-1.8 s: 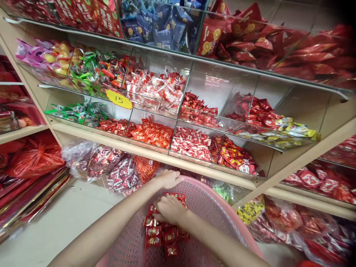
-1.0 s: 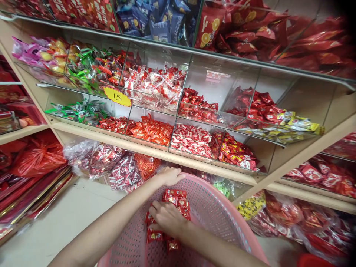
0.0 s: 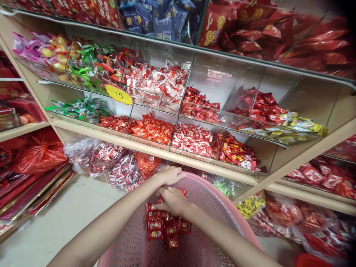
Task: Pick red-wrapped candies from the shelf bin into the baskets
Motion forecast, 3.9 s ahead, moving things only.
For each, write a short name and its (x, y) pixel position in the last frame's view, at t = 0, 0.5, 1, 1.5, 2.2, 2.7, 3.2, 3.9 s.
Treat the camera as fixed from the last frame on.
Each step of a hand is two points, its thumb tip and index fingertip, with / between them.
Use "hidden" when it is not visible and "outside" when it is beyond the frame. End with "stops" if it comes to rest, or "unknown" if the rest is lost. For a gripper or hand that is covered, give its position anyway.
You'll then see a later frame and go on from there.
pink plastic basket: (180, 231) (179, 222) (186, 200) (186, 195) (184, 193) (184, 196) stops
handful of red-wrapped candies: hidden hidden hidden hidden hidden (210, 106) (207, 107) (214, 115)
right hand: (154, 209)/(157, 198) (144, 226)/(154, 204) (217, 99)/(217, 101) unknown

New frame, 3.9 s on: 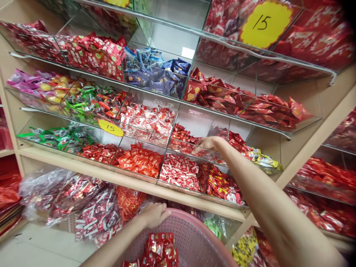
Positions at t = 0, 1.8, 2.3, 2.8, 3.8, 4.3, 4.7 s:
pink plastic basket: (172, 248) (166, 264) (172, 245) (172, 238) (172, 240) (170, 238) (170, 234)
handful of red-wrapped candies: (199, 151) (160, 249) hidden hidden hidden hidden hidden
left hand: (171, 211)/(165, 213) (172, 199)/(169, 214) (174, 205)/(167, 216) (174, 204)/(166, 216) (174, 206)/(166, 217) stops
right hand: (191, 155)/(197, 152) (152, 242)/(151, 220) (181, 142)/(189, 143) (180, 143)/(186, 149) unknown

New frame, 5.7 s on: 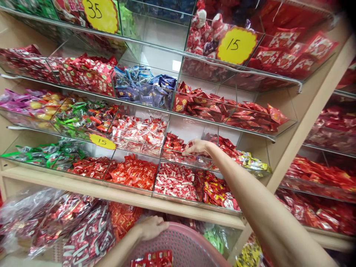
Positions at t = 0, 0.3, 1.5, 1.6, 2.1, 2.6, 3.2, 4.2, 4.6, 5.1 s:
pink plastic basket: (166, 254) (166, 253) outside outside outside outside outside outside outside outside
handful of red-wrapped candies: (190, 151) (195, 152) (196, 146) (196, 146) outside outside outside outside outside outside
left hand: (170, 223)/(162, 233) (170, 223)/(162, 233) (172, 232)/(162, 234) (173, 232)/(163, 234) (173, 229)/(166, 231) (174, 228)/(166, 233) (175, 228)/(166, 234) (174, 223)/(168, 230) stops
right hand: (180, 157)/(187, 152) (187, 154)/(191, 152) unknown

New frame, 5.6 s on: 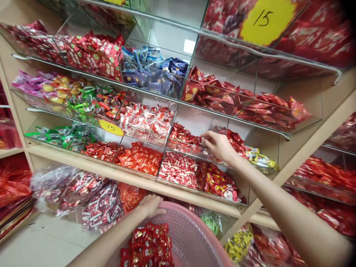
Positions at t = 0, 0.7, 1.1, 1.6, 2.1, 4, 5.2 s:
pink plastic basket: (166, 246) (163, 230) (166, 232) (167, 234) (168, 231) (168, 231) (166, 260)
handful of red-wrapped candies: hidden hidden hidden (194, 135) (201, 141) (202, 139) (189, 143)
left hand: (165, 212)/(159, 208) (158, 206)/(154, 203) (161, 207)/(156, 203) (162, 207)/(156, 203) (158, 199)/(153, 194) (207, 136)/(199, 137) (150, 187)/(148, 192)
right hand: (203, 141)/(199, 140) (190, 142)/(186, 135) (195, 143)/(187, 137) (192, 133)/(193, 135) (194, 135)/(198, 136) (200, 127)/(200, 134) (182, 139)/(188, 139)

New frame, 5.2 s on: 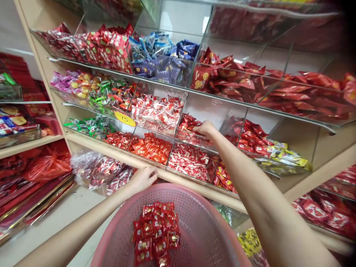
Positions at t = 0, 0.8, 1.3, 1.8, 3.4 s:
pink plastic basket: (170, 237) (167, 249) stops
handful of red-wrapped candies: (199, 134) (187, 225) (184, 219) (183, 225) (181, 228)
left hand: (158, 175)/(157, 178) (162, 192)/(164, 186) (162, 193)/(164, 185) stops
right hand: (192, 130)/(198, 130) (190, 228)/(188, 223) (183, 228)/(185, 220) (185, 238)/(185, 224) (188, 244)/(178, 224)

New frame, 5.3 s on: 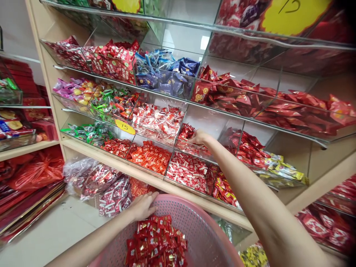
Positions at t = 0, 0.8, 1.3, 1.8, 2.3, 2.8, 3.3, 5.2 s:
pink plastic basket: (168, 243) (168, 240) (168, 240) (168, 240) (168, 240) (168, 239) (168, 241) outside
handful of red-wrapped candies: hidden (190, 137) (196, 141) (192, 145) (192, 140) (193, 140) (194, 145) (181, 226)

